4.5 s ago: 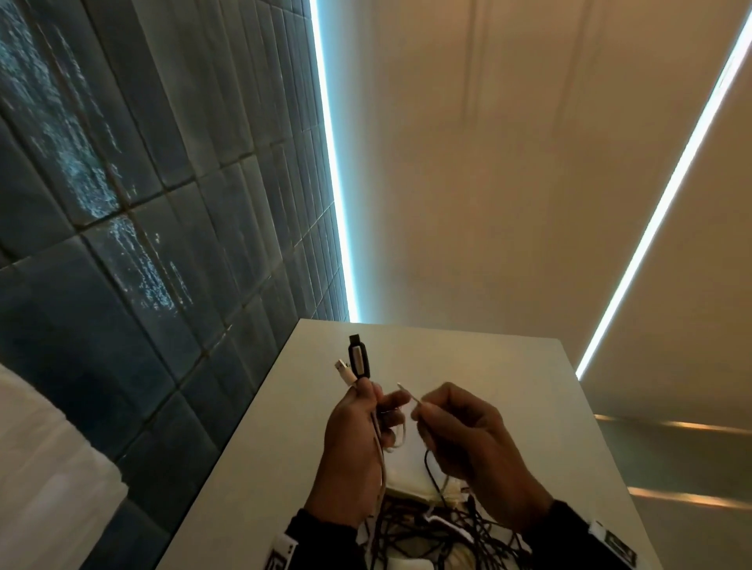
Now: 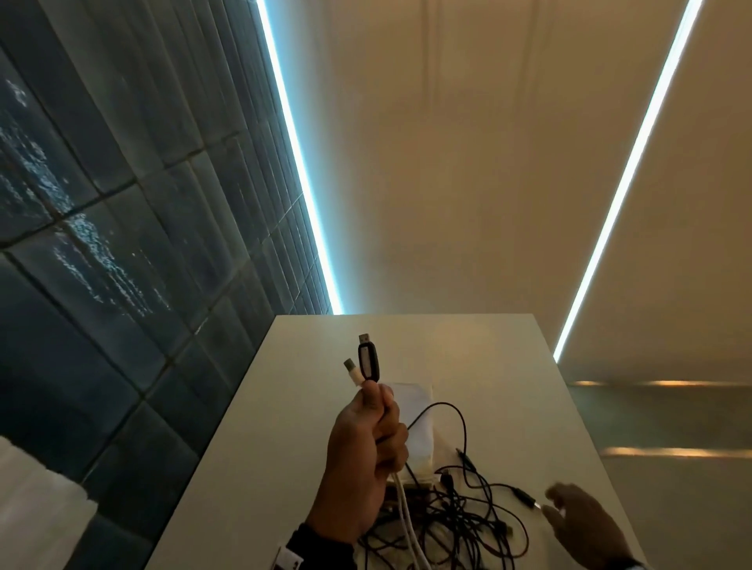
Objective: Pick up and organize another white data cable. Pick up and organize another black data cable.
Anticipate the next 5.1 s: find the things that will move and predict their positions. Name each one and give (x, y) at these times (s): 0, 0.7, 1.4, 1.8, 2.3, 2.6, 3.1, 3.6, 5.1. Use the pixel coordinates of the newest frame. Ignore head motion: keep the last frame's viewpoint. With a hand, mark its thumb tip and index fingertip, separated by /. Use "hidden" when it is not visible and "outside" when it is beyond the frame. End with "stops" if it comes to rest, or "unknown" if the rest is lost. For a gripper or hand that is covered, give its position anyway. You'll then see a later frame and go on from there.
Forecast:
bunch of black and white cables: (369, 376) (388, 375) (365, 366) (306, 356) (256, 349) (327, 385) (292, 363) (328, 386) (291, 364)
black data cable: (499, 488) (457, 403) (399, 402) (367, 444) (356, 459) (374, 392) (381, 453) (395, 402) (359, 426)
left hand: (374, 382)/(392, 403) (401, 383)/(421, 389) (381, 372)/(401, 378) (301, 346)/(324, 395) (253, 347)/(274, 387) (327, 381)/(361, 398) (291, 362)/(316, 395) (334, 387)/(348, 411) (299, 363)/(319, 389)
right hand: (535, 506)/(529, 495) (500, 381)/(504, 387) (400, 420)/(400, 446) (385, 442)/(396, 478) (421, 479)/(421, 496) (395, 426)/(400, 440) (423, 475)/(428, 505) (436, 419)/(433, 436) (406, 468)/(413, 489)

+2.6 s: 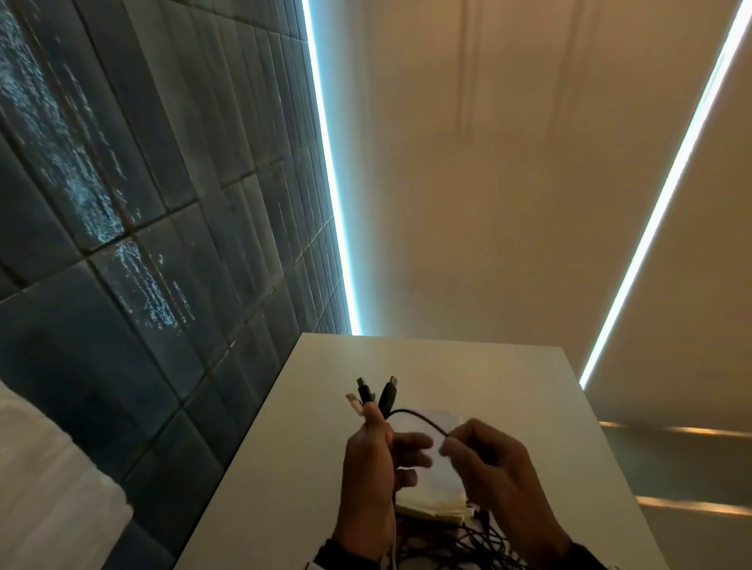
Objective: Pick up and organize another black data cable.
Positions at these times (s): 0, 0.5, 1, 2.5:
bunch of black and white cables: (375, 405) (347, 381) (375, 406) (347, 382)
black data cable: (421, 416) (425, 479) (439, 428) (405, 449)
left hand: (375, 401)/(407, 420) (345, 379)/(369, 414) (379, 408)/(395, 433) (355, 381)/(374, 408)
right hand: (444, 451)/(449, 467) (464, 506)/(468, 539) (480, 448)/(477, 465) (449, 497)/(455, 520)

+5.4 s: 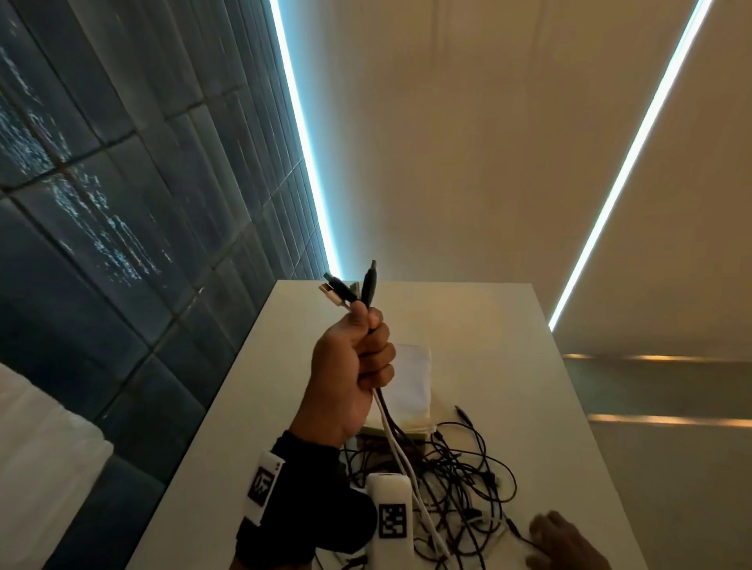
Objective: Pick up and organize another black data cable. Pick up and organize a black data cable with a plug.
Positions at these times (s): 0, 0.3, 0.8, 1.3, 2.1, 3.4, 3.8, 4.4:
bunch of black and white cables: (357, 301) (395, 325) (429, 319) (408, 312) (271, 263) (275, 285) (336, 330) (313, 298)
thin black cable with plug: (521, 536) (536, 504) (456, 372) (434, 371) (374, 383) (354, 360) (377, 366) (380, 373)
left hand: (363, 301)/(372, 326) (403, 327)/(414, 355) (436, 321)/(471, 339) (424, 309)/(423, 295) (292, 259)/(303, 281) (287, 285)/(298, 298) (349, 331)/(362, 342) (329, 300)/(334, 313)
right hand: (534, 526)/(538, 506) (530, 518)/(540, 529) (463, 368)/(451, 371) (437, 359)/(419, 353) (434, 437)/(439, 461) (434, 431)/(431, 447) (405, 356)/(411, 369) (414, 409)/(421, 433)

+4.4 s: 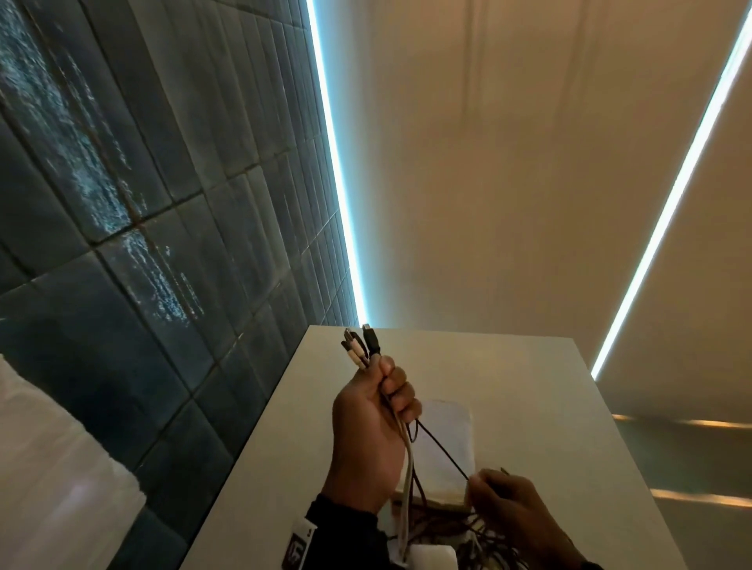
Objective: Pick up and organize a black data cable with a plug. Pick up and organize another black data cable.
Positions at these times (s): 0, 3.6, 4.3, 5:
bunch of black and white cables: (367, 356) (395, 364) (425, 394) (419, 370)
black USB cable: (516, 488) (516, 488) (520, 418) (464, 466)
left hand: (383, 358)/(388, 372) (402, 367)/(414, 384) (441, 395)/(457, 409) (422, 358)/(437, 406)
right hand: (469, 482)/(473, 509) (552, 486)/(565, 495) (517, 433)/(526, 447) (478, 471)/(477, 512)

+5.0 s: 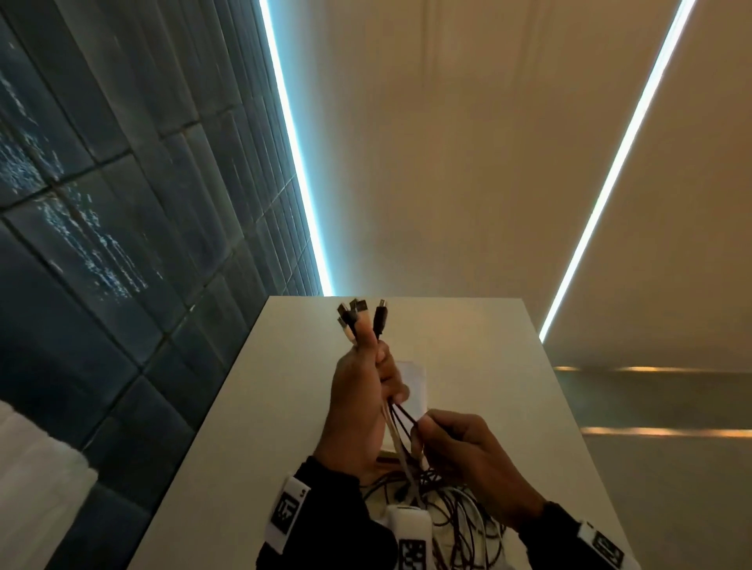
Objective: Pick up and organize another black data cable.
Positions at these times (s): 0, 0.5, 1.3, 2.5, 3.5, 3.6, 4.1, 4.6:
bunch of black and white cables: (364, 329) (315, 307) (335, 333) (335, 344) (325, 360) (335, 365) (306, 346) (298, 354)
black USB cable: (405, 414) (379, 424) (391, 416) (381, 403) (391, 383) (377, 380) (364, 403) (360, 429)
left hand: (367, 318)/(381, 362) (323, 309)/(335, 338) (336, 333)/(351, 363) (331, 344)/(353, 372) (330, 362)/(343, 385) (341, 367)/(359, 387) (310, 347)/(326, 373) (307, 352)/(323, 379)
right hand: (419, 418)/(418, 454) (410, 451)/(416, 478) (403, 421)/(405, 454) (391, 415)/(392, 440) (423, 390)/(417, 403) (403, 390)/(401, 406) (413, 455)/(414, 484) (438, 420)/(431, 433)

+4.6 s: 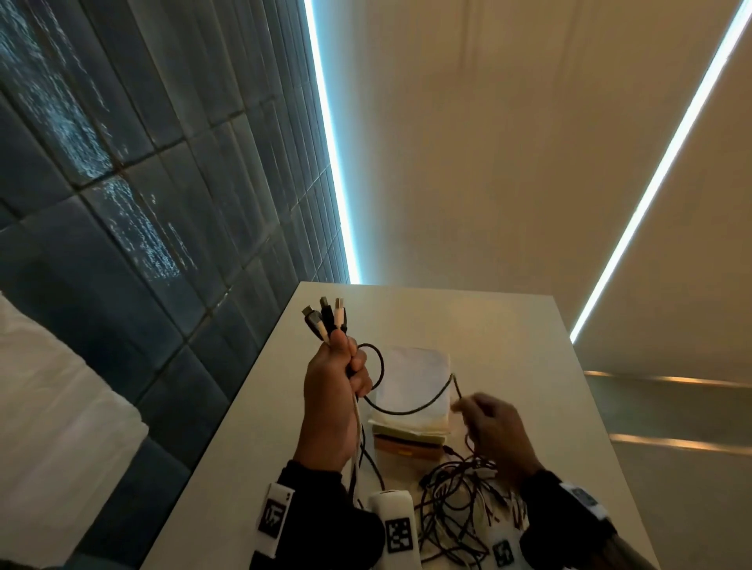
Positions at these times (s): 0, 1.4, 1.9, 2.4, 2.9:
bunch of black and white cables: (331, 329) (338, 326) (366, 328) (329, 311) (344, 330)
black USB cable: (385, 405) (398, 362) (407, 359) (380, 348) (396, 358)
left hand: (340, 329)/(354, 354) (349, 327)/(362, 343) (368, 327)/(387, 346) (334, 307)/(349, 327) (354, 331)/(368, 344)
right hand: (461, 405)/(453, 417) (467, 360)/(461, 376) (403, 390)/(406, 401) (441, 419)/(444, 444) (445, 355)/(441, 368)

